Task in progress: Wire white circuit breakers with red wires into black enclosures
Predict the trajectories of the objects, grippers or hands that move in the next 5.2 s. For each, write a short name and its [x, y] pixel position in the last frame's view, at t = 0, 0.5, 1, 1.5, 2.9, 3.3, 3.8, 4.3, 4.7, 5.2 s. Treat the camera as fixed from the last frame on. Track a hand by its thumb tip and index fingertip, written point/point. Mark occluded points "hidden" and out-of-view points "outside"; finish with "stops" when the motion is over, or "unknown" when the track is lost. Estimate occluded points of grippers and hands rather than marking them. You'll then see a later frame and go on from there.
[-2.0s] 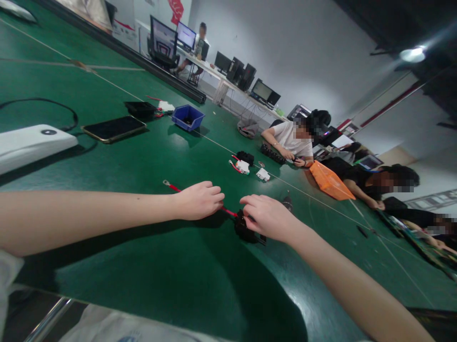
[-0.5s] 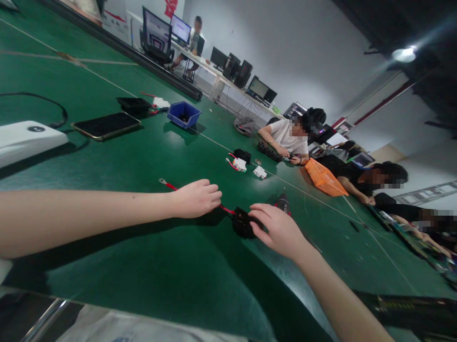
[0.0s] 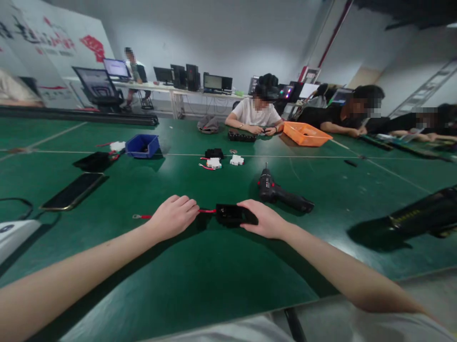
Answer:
right hand: [242, 225]/[237, 205] [243, 224]/[237, 205] [243, 224]/[236, 206] [244, 224]/[236, 205] [243, 224]/[235, 205] [244, 224]/[235, 205] [243, 223]/[234, 205] [253, 214]/[243, 193] [275, 198]/[275, 183] [271, 198]/[275, 194]

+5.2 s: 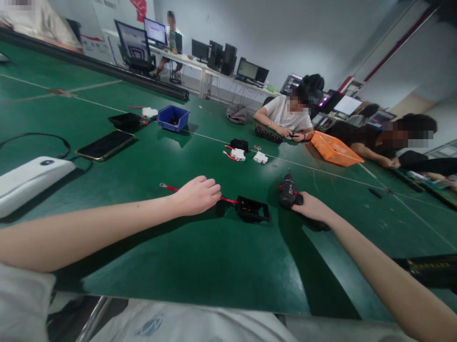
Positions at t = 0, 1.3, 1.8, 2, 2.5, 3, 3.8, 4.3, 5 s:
black and red cordless drill: [294, 198] hidden hidden [337, 225] [325, 225] [320, 229] stops

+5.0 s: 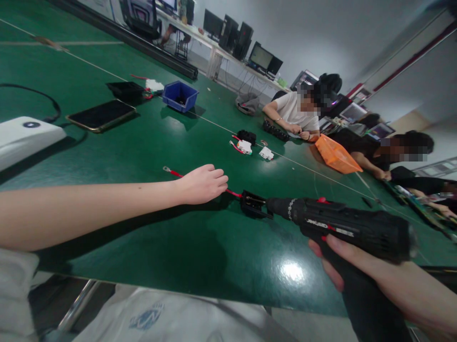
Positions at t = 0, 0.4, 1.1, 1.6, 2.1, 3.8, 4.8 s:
black and red cordless drill: [346, 239] [346, 237] [346, 239] [346, 239] [345, 239] [345, 239] [299, 197]
right hand: [320, 233]/[313, 253] [321, 233]/[314, 253] [321, 234]/[311, 252] [319, 234]/[313, 254] [320, 235]/[313, 253] [324, 235]/[309, 248] [286, 200]/[300, 177]

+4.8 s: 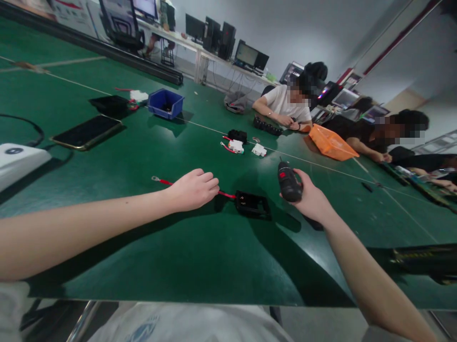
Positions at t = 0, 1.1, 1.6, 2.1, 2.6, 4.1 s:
black and red cordless drill: [294, 191] [276, 187] stops
left hand: [216, 193]/[211, 192] [218, 193]/[217, 190] [218, 192]/[219, 190] [218, 193]/[221, 188] [222, 221]/[218, 218] [213, 246]/[205, 242]
right hand: [282, 196]/[293, 171] [254, 216]/[259, 190] [253, 212]/[254, 194] [251, 215]/[255, 191] [261, 225]/[257, 224] [208, 261]/[222, 262]

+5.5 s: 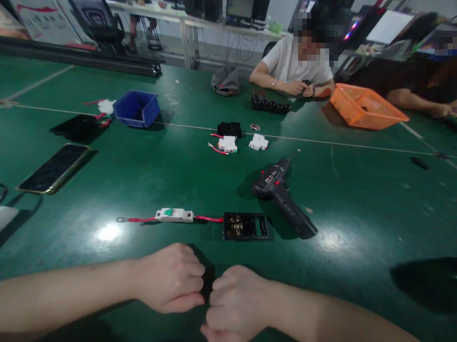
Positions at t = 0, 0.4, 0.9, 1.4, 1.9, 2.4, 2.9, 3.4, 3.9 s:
right hand: [201, 331]/[223, 322] [194, 325]/[215, 318] [195, 320]/[217, 319] [204, 318]/[224, 312] [198, 318]/[222, 312] [204, 334]/[225, 323] [202, 329]/[222, 322] outside outside

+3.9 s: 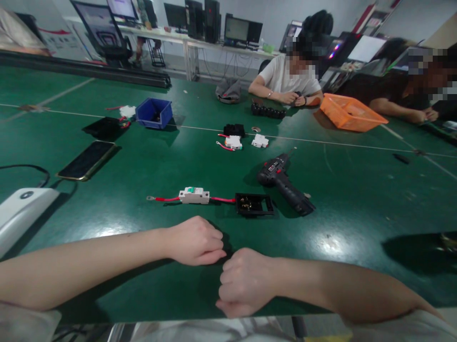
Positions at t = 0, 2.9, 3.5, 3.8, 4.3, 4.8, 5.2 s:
right hand: [217, 307]/[234, 298] [210, 336]/[214, 323] [208, 299]/[221, 292] [208, 297]/[223, 290] stops

